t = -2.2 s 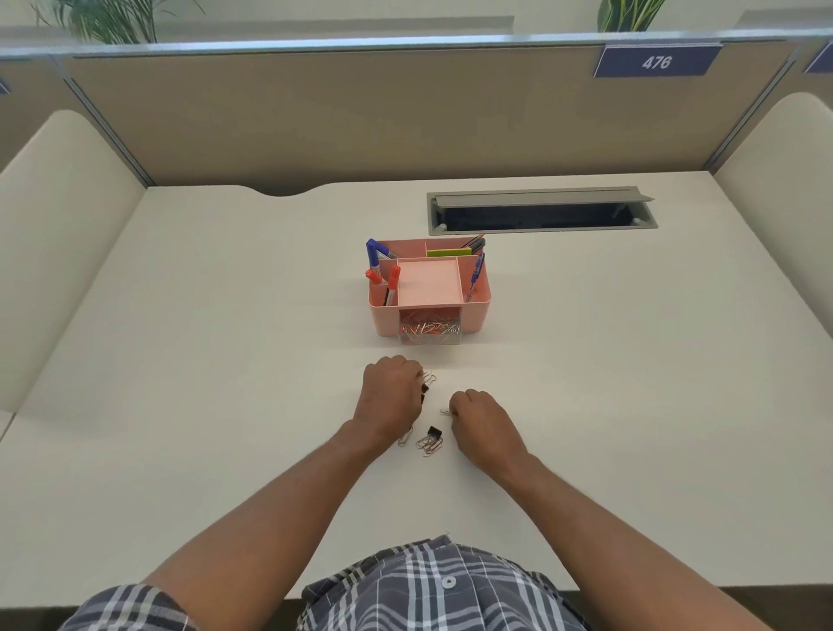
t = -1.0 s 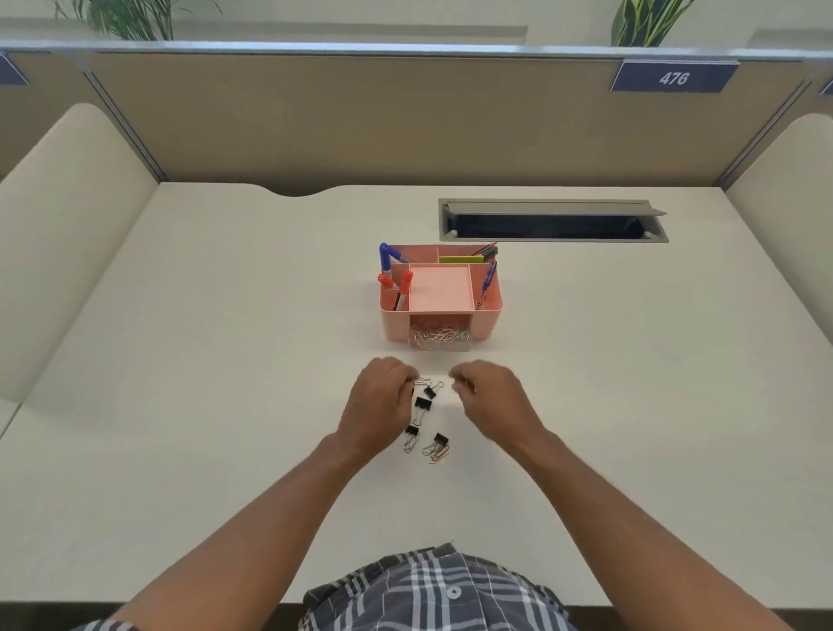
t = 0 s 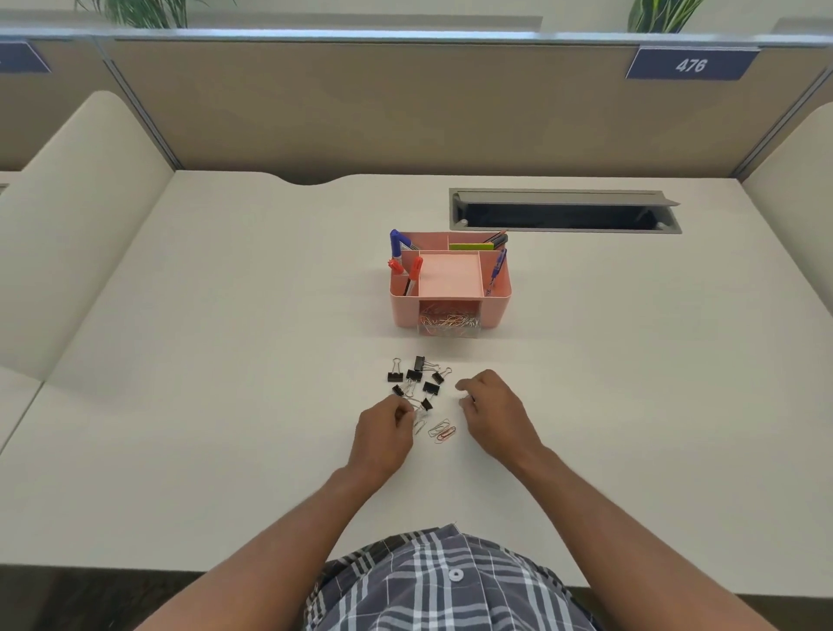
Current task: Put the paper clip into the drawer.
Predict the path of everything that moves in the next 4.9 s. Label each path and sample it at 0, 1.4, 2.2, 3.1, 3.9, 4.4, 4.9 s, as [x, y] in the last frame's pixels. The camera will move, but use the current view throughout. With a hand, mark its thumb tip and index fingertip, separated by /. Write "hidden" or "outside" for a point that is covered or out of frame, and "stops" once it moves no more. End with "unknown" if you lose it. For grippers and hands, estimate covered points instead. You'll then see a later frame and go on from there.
orange paper clip: [445, 433] [455, 388] hidden hidden hidden hidden hidden
pale paper clip: [439, 428] [439, 428] [439, 428] [441, 419] [456, 389] hidden hidden
silver paper clip: [419, 425] [418, 391] hidden hidden hidden hidden hidden
left hand: [409, 415]/[412, 420] [414, 389]/[419, 392] [417, 342]/[424, 343] [426, 421]/[427, 426] [413, 394]/[421, 398] [427, 309]/[432, 310] [395, 344]/[407, 340]
right hand: [468, 398]/[459, 384] [462, 393]/[460, 397] [475, 332]/[464, 331] [447, 420]/[448, 418] [461, 393]/[452, 390] [467, 302]/[458, 303] [462, 355]/[453, 354]

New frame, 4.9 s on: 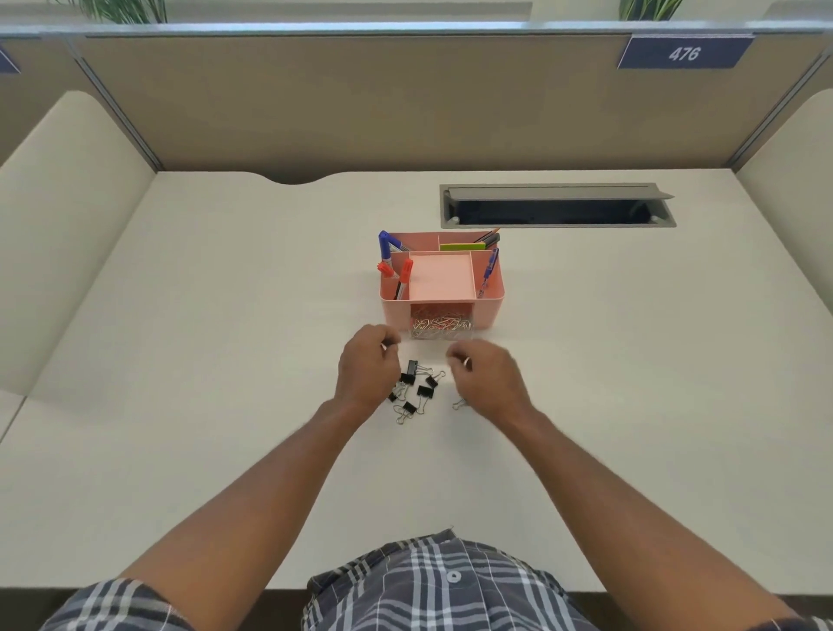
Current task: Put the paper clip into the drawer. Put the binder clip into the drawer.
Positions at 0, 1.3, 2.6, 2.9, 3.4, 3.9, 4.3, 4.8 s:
black binder clip: [393, 397] [393, 397] [396, 416] stops
black binder clip: [426, 392] [426, 392] [459, 394] [465, 401] [449, 397] stops
black binder clip: [409, 409] hidden hidden hidden [465, 397] [464, 387] stops
left hand: [387, 350]/[399, 345] [397, 429]/[398, 425] [394, 425]/[397, 420] [391, 425]/[394, 406] [391, 409]/[392, 389] [424, 329]/[387, 290] [416, 309]/[391, 290] [402, 366]/[402, 350]
right hand: [455, 359]/[446, 358] [417, 422]/[418, 422] [464, 399]/[456, 382] [479, 389]/[473, 370] [477, 390]/[473, 371] [462, 330]/[485, 292] [467, 307]/[491, 296] [451, 345]/[445, 311]

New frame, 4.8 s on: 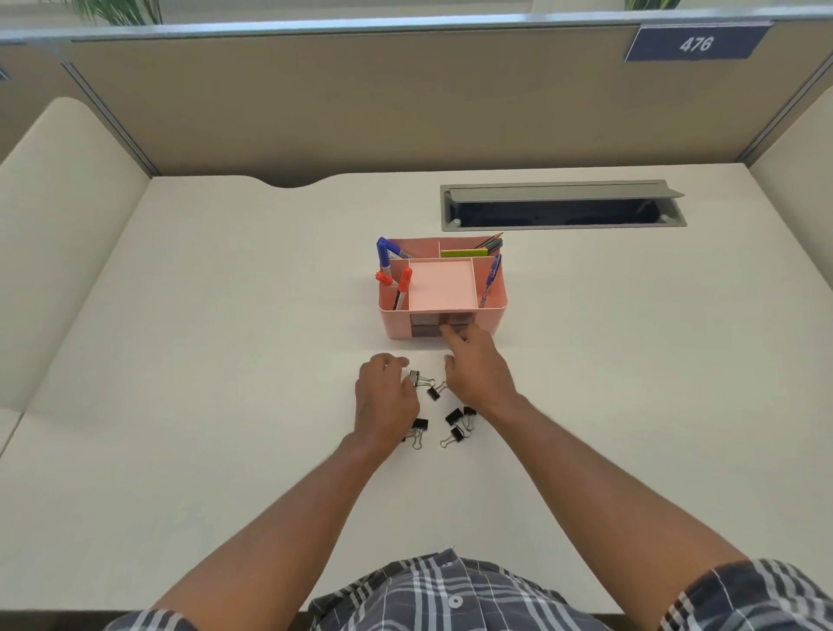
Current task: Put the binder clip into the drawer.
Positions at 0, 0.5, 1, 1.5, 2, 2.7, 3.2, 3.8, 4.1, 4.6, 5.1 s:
clear drawer for binder clips: [439, 330] [442, 352] stops
black binder clip: [415, 379] [414, 385] [413, 392] [415, 354] [421, 353] [429, 353] [429, 353] [429, 353] [429, 353] [429, 353] hidden
black binder clip: [433, 393] [433, 393] [435, 398] [460, 356] [459, 358] [457, 360] [457, 360] [457, 360] [457, 360] [457, 360] hidden
black binder clip: hidden hidden hidden hidden hidden hidden [396, 395] [414, 387] [423, 387] [427, 384] [434, 356]
black binder clip: [457, 435] [457, 435] [457, 435] [457, 435] [457, 435] [462, 415] [480, 402] [480, 398] [480, 370] [483, 369] [448, 352]
left hand: [403, 379]/[403, 361] [405, 403]/[418, 392] [404, 400]/[410, 385] [416, 363]/[419, 342] [426, 347]/[441, 330] [406, 426]/[417, 425] [394, 400]/[393, 387] [400, 392]/[402, 385] [420, 397]/[412, 371] [427, 387]/[421, 385] [431, 342]/[433, 335]
right hand: [453, 357]/[446, 321] [461, 388]/[447, 355] [431, 397]/[442, 392] [465, 366]/[454, 351] [463, 342]/[456, 342] [463, 415]/[456, 409] [473, 405]/[466, 401] [472, 399]/[466, 395] [468, 366]/[460, 362] [469, 367]/[465, 363] [461, 338]/[458, 342]

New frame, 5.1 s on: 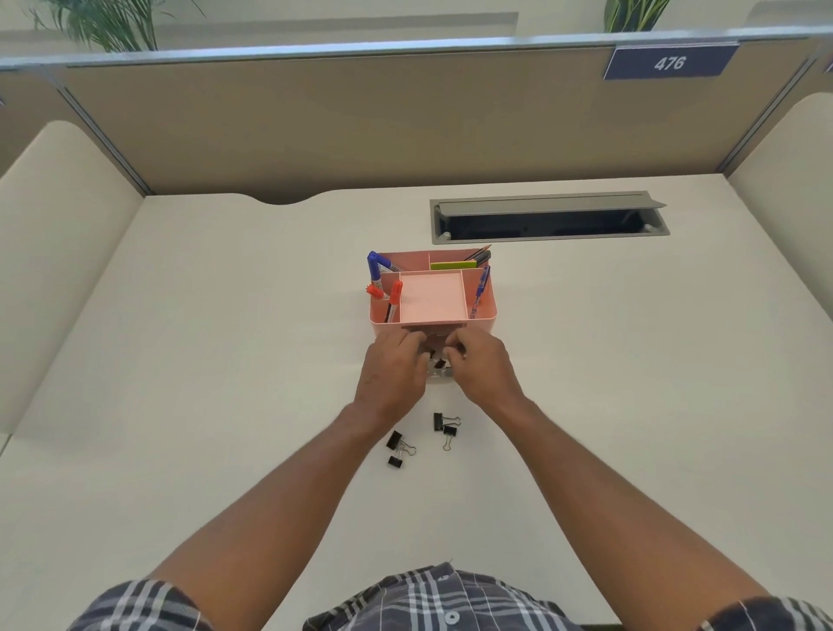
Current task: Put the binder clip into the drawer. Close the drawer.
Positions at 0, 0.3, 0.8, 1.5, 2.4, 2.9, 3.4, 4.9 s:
clear drawer for binder clips: [439, 364] [439, 364] [439, 364] [439, 364] [439, 364] [439, 364] [439, 364] [434, 341]
black binder clip: [426, 367] [430, 350] [430, 350] [430, 350] hidden hidden hidden hidden
black binder clip: [394, 441] [394, 441] [398, 426] [396, 402] hidden hidden hidden hidden
black binder clip: [394, 462] [394, 462] [422, 432] hidden hidden hidden hidden hidden
black binder clip: [439, 422] [439, 422] [441, 412] [435, 395] hidden hidden hidden hidden
left hand: [422, 353]/[425, 346] [383, 443]/[407, 416] [402, 423]/[404, 413] [406, 409]/[404, 390] [405, 375]/[410, 367] [453, 435]/[444, 427] [426, 357]/[429, 346] [406, 337]/[382, 331]
right hand: [452, 348]/[449, 353] [452, 414]/[445, 398] [444, 418]/[439, 407] [434, 403]/[432, 396] [446, 347]/[438, 338] [467, 416]/[453, 410] [467, 424]/[454, 414] [464, 339]/[482, 343]

